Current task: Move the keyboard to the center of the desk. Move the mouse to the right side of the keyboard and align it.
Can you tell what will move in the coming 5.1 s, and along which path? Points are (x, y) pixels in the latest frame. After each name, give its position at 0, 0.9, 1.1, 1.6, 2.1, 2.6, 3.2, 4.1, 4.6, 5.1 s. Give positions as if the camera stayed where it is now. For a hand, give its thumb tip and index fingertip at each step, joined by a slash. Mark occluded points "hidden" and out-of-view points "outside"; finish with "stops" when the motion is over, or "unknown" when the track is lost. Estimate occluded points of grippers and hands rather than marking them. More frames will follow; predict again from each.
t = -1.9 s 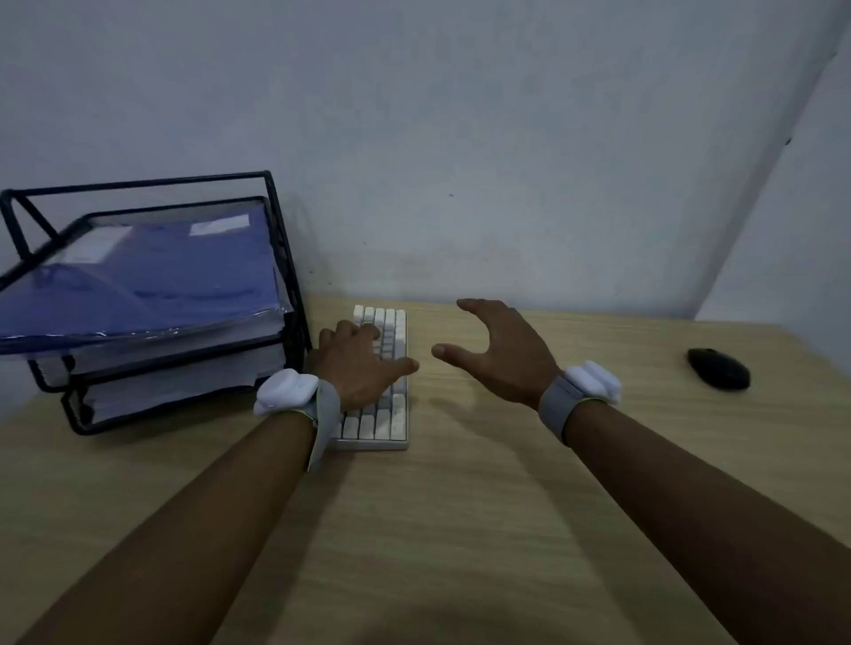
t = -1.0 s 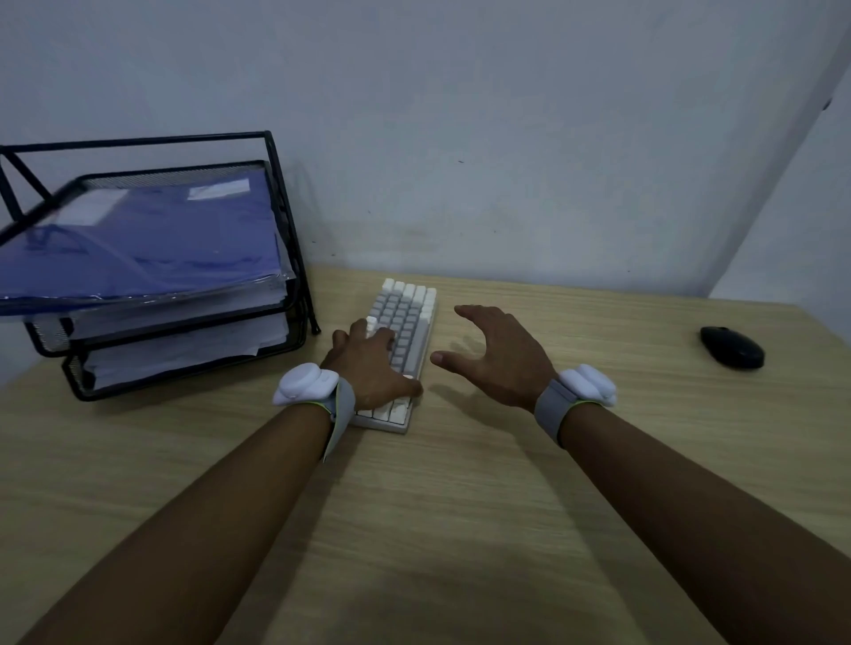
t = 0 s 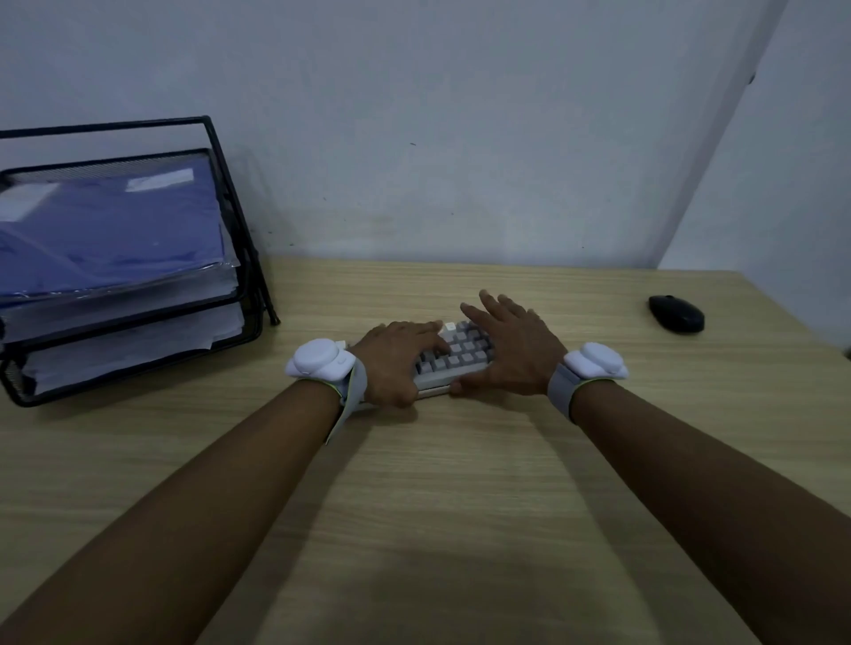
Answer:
white and gray keyboard: (440, 359) (450, 350) (457, 349) (466, 350) (471, 357) stops
left hand: (411, 393)/(445, 342) (429, 382)/(397, 337) (434, 378)/(404, 334) (433, 379)/(432, 344) (437, 387)/(433, 355) (441, 390)/(433, 357) (488, 333)/(477, 312) (651, 299)/(653, 286) (662, 310)/(681, 301) (642, 320)/(648, 304)
right hand: (453, 384)/(466, 303) (472, 380)/(497, 333) (477, 379)/(505, 335) (488, 381)/(515, 339) (492, 389)/(520, 348) (495, 389)/(521, 349) (531, 351)/(550, 325) (652, 310)/(683, 283) (654, 317)/(675, 293) (646, 329)/(664, 308)

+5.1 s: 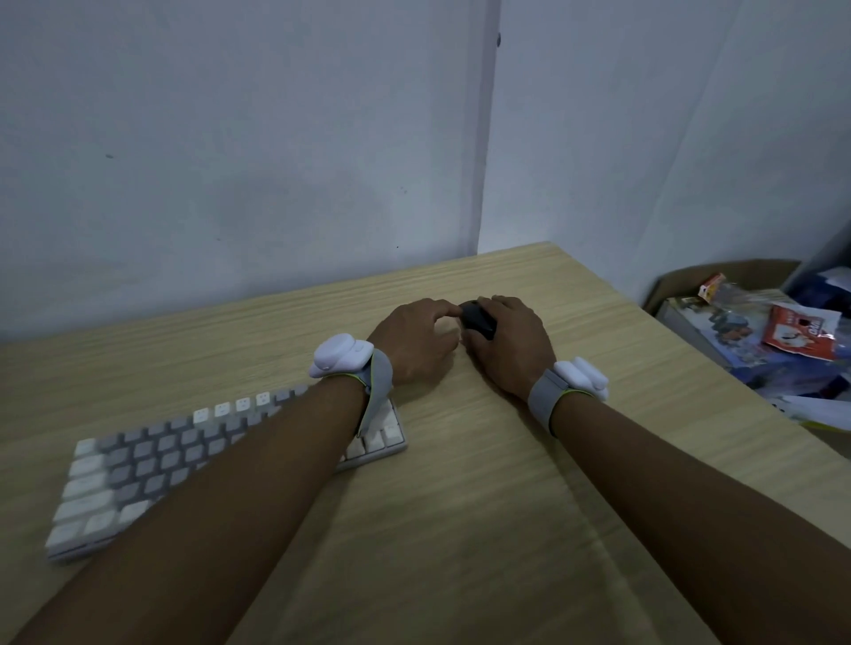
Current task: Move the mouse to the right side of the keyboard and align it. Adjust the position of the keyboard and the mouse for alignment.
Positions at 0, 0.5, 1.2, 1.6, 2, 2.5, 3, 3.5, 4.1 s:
white and gray keyboard: (229, 459) (229, 459) (229, 459) (229, 459) (229, 459) (240, 459) (220, 467) (210, 474) (205, 476)
black computer mouse: (484, 322) (453, 368) (451, 391) (450, 392) (450, 407) stops
left hand: (454, 331)/(459, 307) (367, 409)/(366, 363) (272, 502)/(265, 433) (267, 504)/(259, 439) (198, 535)/(171, 471) (136, 555)/(67, 501) (70, 569)/(35, 523) (40, 570)/(17, 528) (35, 574)/(11, 530)
right hand: (466, 334)/(481, 304) (436, 387)/(453, 346) (432, 410)/(451, 367) (430, 410)/(450, 365) (402, 433)/(440, 373) (344, 477)/(383, 400) (358, 474)/(367, 424) (360, 472)/(364, 428) (357, 481)/(357, 441)

